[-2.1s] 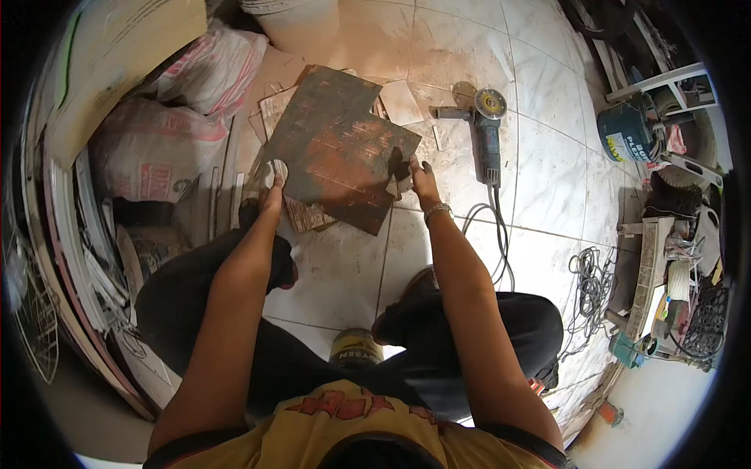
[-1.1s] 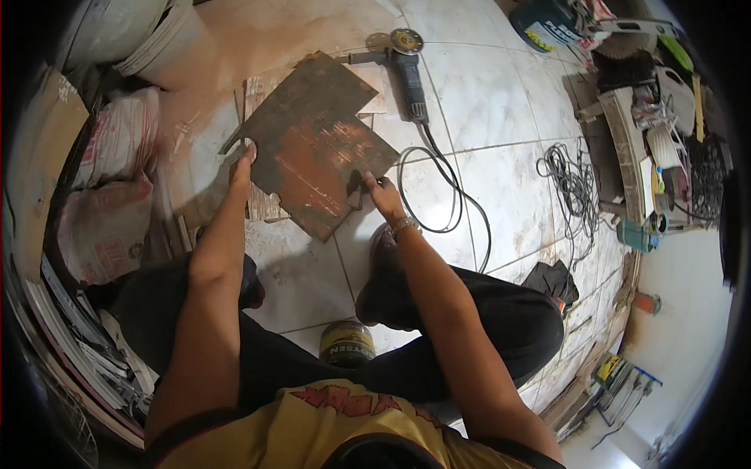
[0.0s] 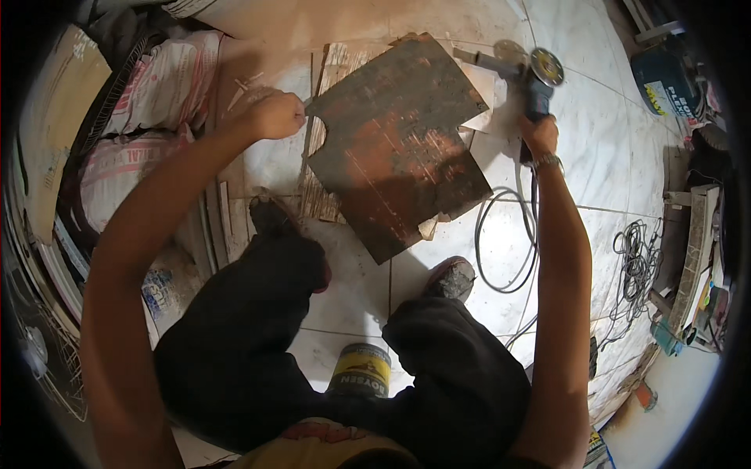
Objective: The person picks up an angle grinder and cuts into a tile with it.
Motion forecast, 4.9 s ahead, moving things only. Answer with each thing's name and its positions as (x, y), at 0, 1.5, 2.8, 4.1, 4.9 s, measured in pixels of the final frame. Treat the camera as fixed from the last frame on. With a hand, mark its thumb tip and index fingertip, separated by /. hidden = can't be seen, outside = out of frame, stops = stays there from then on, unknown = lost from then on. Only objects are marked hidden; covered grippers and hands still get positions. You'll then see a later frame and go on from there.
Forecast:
notched gray and terracotta tile: (397, 147) (415, 136) (377, 117) stops
corded angle grinder: (537, 100) (518, 180) (480, 145) (432, 133) (442, 120)
left hand: (304, 122)/(293, 122) (343, 140)/(338, 126) (475, 234)/(461, 202) (462, 203)/(463, 193) (470, 187)/(467, 180)
right hand: (519, 117)/(541, 121) (501, 200)/(503, 198) (499, 147)/(474, 152) (431, 150)/(435, 147) (442, 139)/(442, 138)

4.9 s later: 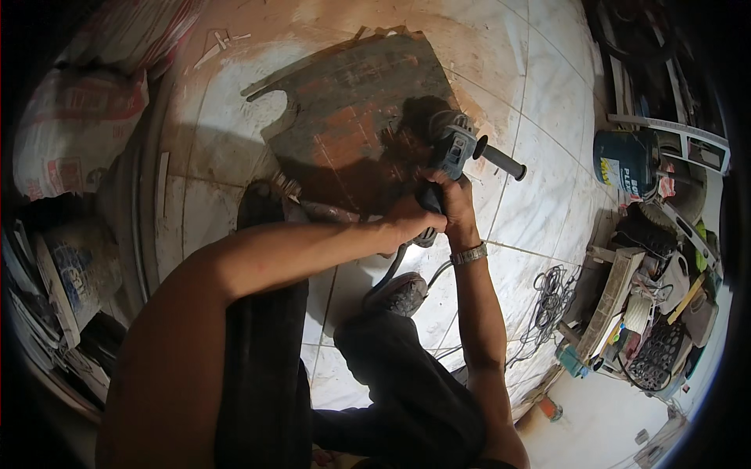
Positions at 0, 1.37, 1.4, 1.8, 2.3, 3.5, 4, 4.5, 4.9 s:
corded angle grinder: (447, 163) (459, 153) (459, 153) (450, 159) (433, 173) (471, 161) (468, 156) stops
left hand: (442, 225)/(438, 216) (461, 209)/(456, 199) (460, 210)/(455, 198) (451, 220)/(446, 206) (437, 238)/(434, 228) (467, 218)/(459, 206) (467, 215)/(463, 203) (464, 216)/(459, 206) (464, 221)/(460, 207)
right hand: (429, 173)/(425, 170) (451, 155)/(447, 156) (451, 155)/(446, 156) (439, 164)/(434, 166) (418, 180)/(415, 178) (458, 168)/(456, 168) stops

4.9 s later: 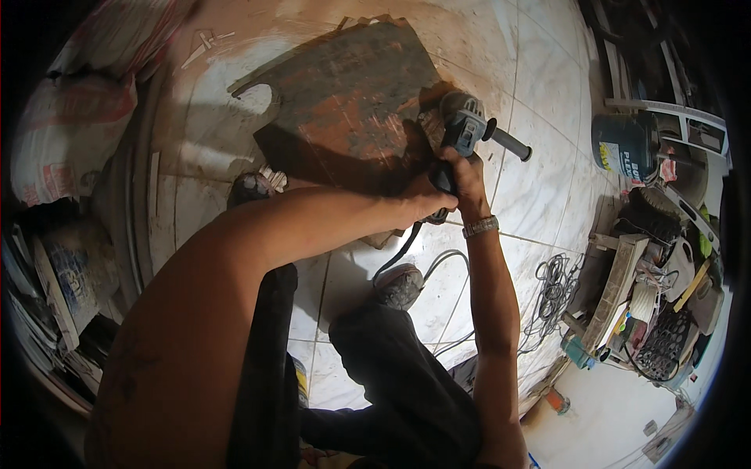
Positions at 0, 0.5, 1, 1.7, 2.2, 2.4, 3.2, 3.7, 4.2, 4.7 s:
left hand: (456, 207)/(452, 194) (454, 206)/(448, 195) (451, 197)/(444, 184) (448, 210)/(439, 205) (450, 212)/(443, 191) (451, 210)/(442, 189) (450, 210)/(442, 194) (450, 208)/(444, 193) (451, 209)/(443, 194) (443, 212)/(438, 200)

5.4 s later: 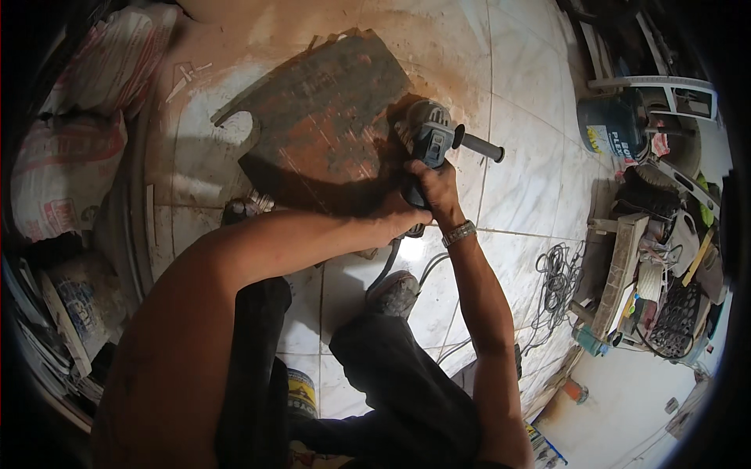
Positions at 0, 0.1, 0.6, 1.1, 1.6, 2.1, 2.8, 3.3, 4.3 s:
corded angle grinder: (428, 152) (432, 150) (435, 148) (432, 144) (434, 141) (431, 139) (427, 153) (427, 153) (449, 150)
left hand: (429, 219)/(425, 206) (431, 218)/(426, 206) (435, 215)/(429, 202) (434, 206)/(426, 195) (438, 206)/(430, 196) (435, 203)/(427, 193) (435, 217)/(429, 204) (435, 220)/(428, 206) (447, 212)/(440, 198)
right hand: (412, 163)/(415, 162) (414, 163)/(417, 163) (421, 155)/(420, 157) (417, 153)/(419, 157) (422, 146)/(422, 150) (417, 148)/(419, 151) (411, 162)/(414, 164) (411, 164)/(415, 161) (434, 157)/(434, 160)

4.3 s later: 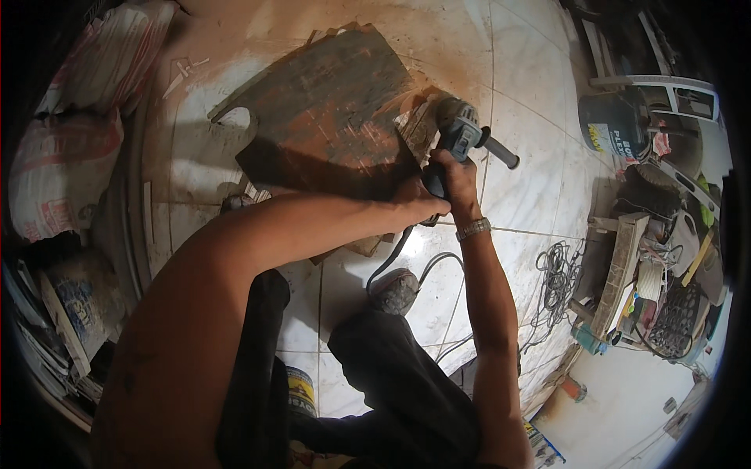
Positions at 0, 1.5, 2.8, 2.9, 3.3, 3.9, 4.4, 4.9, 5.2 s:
corded angle grinder: (451, 145) (429, 148) (427, 150) (424, 152) (424, 149) stops
left hand: (448, 209)/(440, 195) (433, 215)/(426, 205) (433, 223)/(430, 213) (434, 224)/(431, 213) (433, 222)/(431, 216) (432, 219)/(429, 209) stops
right hand: (435, 153)/(435, 155) (415, 158)/(417, 158) (408, 165)/(414, 162) (407, 167)/(414, 163) (406, 166)/(412, 162) stops

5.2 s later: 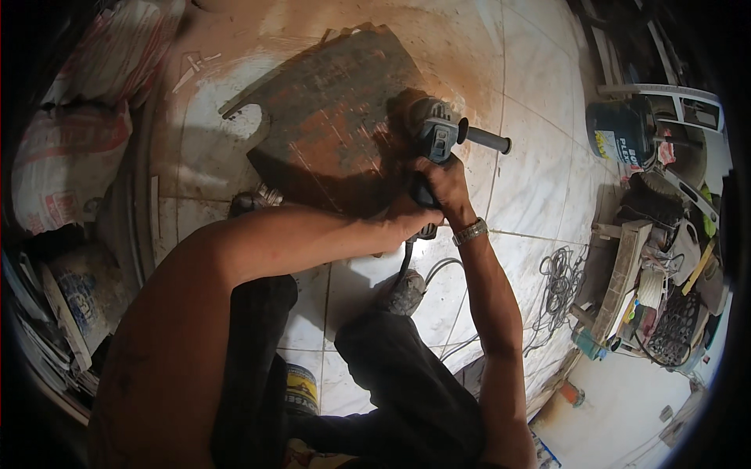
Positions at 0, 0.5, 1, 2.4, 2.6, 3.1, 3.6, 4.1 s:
right hand: (414, 165)/(418, 162) (413, 165)/(419, 165) (414, 168)/(418, 165) (410, 165)/(413, 163) (410, 167)/(413, 166) (406, 169)/(411, 164) (426, 154)/(425, 154) (427, 152)/(427, 154)

